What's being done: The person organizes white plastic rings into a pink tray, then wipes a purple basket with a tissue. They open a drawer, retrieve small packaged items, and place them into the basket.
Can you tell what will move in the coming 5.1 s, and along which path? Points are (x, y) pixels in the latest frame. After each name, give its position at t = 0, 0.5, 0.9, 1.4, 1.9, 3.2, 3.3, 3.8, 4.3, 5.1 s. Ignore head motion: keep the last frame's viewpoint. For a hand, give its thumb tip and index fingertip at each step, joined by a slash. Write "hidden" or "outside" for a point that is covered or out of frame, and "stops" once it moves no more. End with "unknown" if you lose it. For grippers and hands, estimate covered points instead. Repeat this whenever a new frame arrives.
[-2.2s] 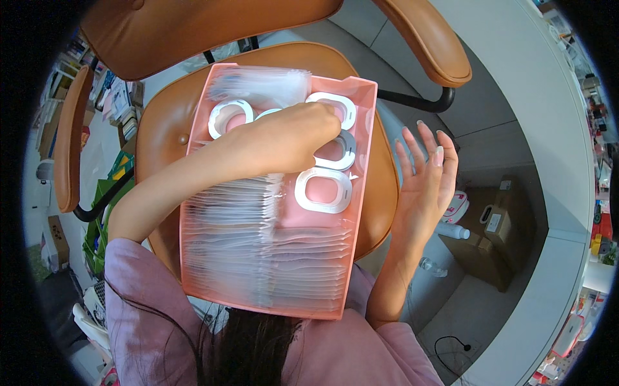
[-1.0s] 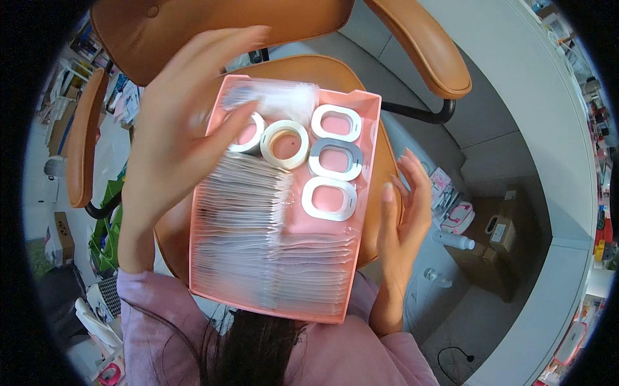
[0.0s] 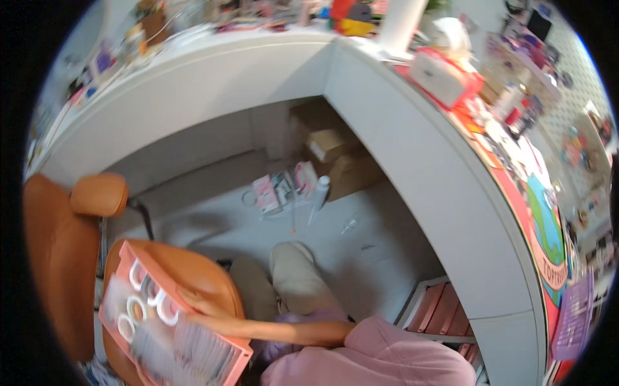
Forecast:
pink drawer tray with rings and clear sleeves: (166, 328) (194, 281) (249, 258) (308, 254) (335, 287) (393, 349) (391, 350) (396, 357) (400, 358) (410, 362)
left hand: (144, 313)/(151, 299) (174, 235)/(180, 224) (221, 213)/(226, 204) (242, 214)/(247, 205) (283, 244)/(299, 250) (422, 319)/(420, 326) (420, 320)/(419, 330) (424, 327)/(423, 335) (427, 323)/(425, 331) (378, 322)/(398, 316)
right hand: (183, 319)/(179, 288) (215, 300)/(209, 288) (270, 277)/(261, 262) (347, 276)/(340, 260) (366, 312)/(366, 297) (360, 385)/(361, 376) outside/(361, 376) outside/(364, 382) outside/(369, 383) outside

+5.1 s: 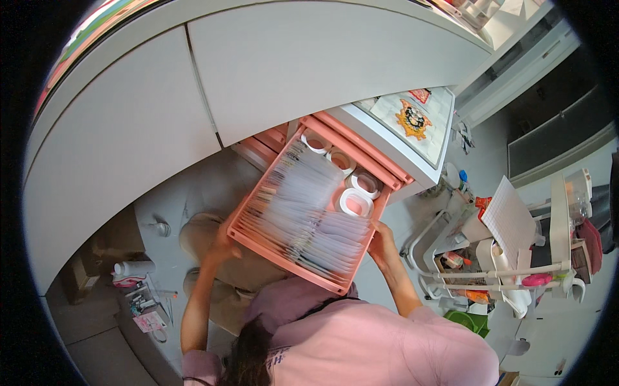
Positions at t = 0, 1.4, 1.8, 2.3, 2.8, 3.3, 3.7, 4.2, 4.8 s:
pink drawer tray with rings and clear sleeves: (309, 201) (337, 168) (347, 162) (338, 163) stops
pink drawer with colorful packets: (318, 190) (318, 190) (318, 190) (318, 190) (317, 193) (307, 208) stops
left hand: (242, 246)/(246, 207) (309, 168)/(282, 122) (317, 156)/(325, 111) (320, 181)/(291, 157) (319, 204)/(319, 202) (299, 229)/(299, 233) (299, 232)/(301, 233) (297, 231)/(298, 235) (299, 219)/(296, 211)
right hand: (372, 221)/(361, 221) (371, 205)/(411, 173) (378, 191)/(419, 170) (381, 189)/(422, 170) (380, 185)/(415, 165) (378, 185)/(416, 165) (378, 185)/(416, 168) (372, 195)/(406, 181) (314, 210)/(317, 203)

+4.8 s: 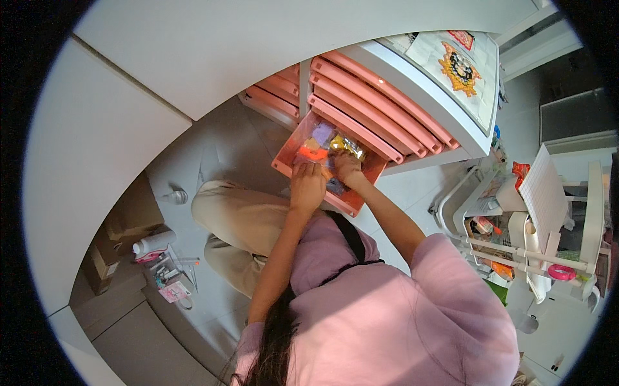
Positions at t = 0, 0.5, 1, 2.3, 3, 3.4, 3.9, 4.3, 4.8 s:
small clear packet of blue pieces: (332, 166) (333, 158) (317, 167) (347, 165) stops
left hand: (321, 176)/(317, 166) (329, 183)/(324, 148) (316, 176)/(307, 151) unknown

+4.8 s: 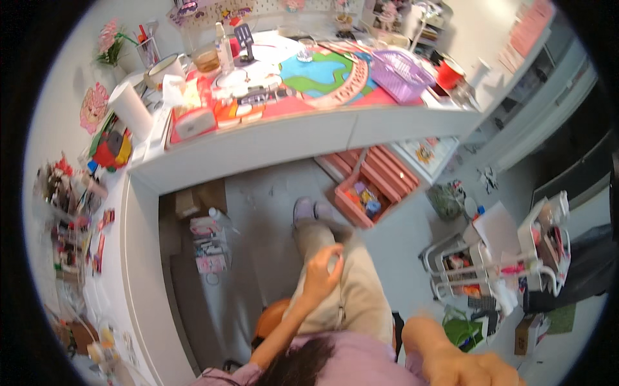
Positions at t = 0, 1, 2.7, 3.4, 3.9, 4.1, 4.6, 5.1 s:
purple plastic basket: (402, 75) (402, 75) (322, 59) (303, 62) (306, 61) stops
clear spray bottle: (224, 50) (230, 51) (354, 48) (344, 93) (359, 94) (361, 88) (373, 111) (384, 113)
left hand: (341, 258)/(341, 248) (217, 127)/(203, 92) (294, 68)/(280, 52) (285, 86)/(267, 69) stops

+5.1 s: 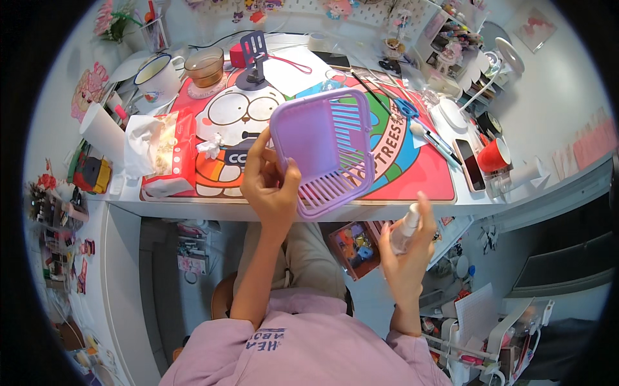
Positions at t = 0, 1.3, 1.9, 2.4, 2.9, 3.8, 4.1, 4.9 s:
purple plastic basket: (322, 152) (302, 130) (302, 130) (302, 130) (302, 130) (310, 133) (309, 132) (316, 135)
clear spray bottle: (404, 230) (389, 102) stops
white tissue: (140, 140) (140, 140) (146, 116) (212, 144) (379, 196) (288, 132) (302, 142) (306, 167)
left hand: (291, 161)/(271, 128) (397, 180)/(404, 148) (144, 111)/(139, 117) (164, 160)/(168, 135) (359, 273)/(363, 211) (277, 133)/(281, 143) (276, 133)/(279, 144) (282, 134)/(286, 139)
right hand: (388, 228)/(418, 200) (383, 90)/(439, 76) (168, 180)/(174, 129) (249, 189)/(251, 128) (376, 199)/(359, 191) (306, 136)/(302, 132) (321, 142)/(298, 141) (309, 178)/(298, 174)

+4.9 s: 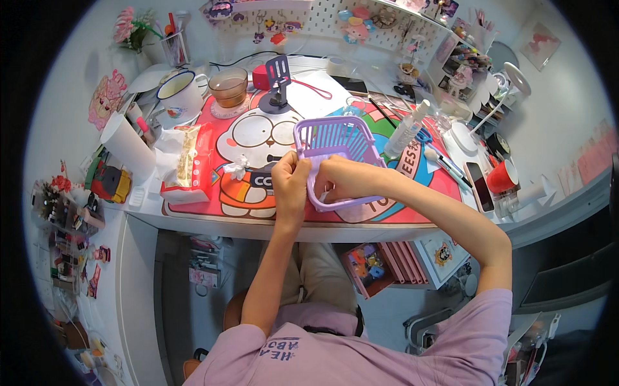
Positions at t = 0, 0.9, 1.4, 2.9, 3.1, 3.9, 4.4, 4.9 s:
white tissue: (327, 191) (346, 182) (323, 151) hidden hidden (318, 187) (338, 137) (325, 120)
left hand: (306, 160)/(309, 164) (306, 157)/(300, 172) (311, 156)/(313, 163) (250, 240)/(325, 237) (241, 244)/(323, 237) (353, 219)/(308, 164) (331, 205)/(293, 151) (304, 145)/(301, 128)
right hand: (330, 202)/(319, 198) (349, 175)/(344, 173) (330, 149)/(330, 148) (341, 195)/(332, 193) (340, 195)/(334, 193) (317, 180)/(309, 175) (345, 136)/(338, 125) (340, 132)/(328, 127)

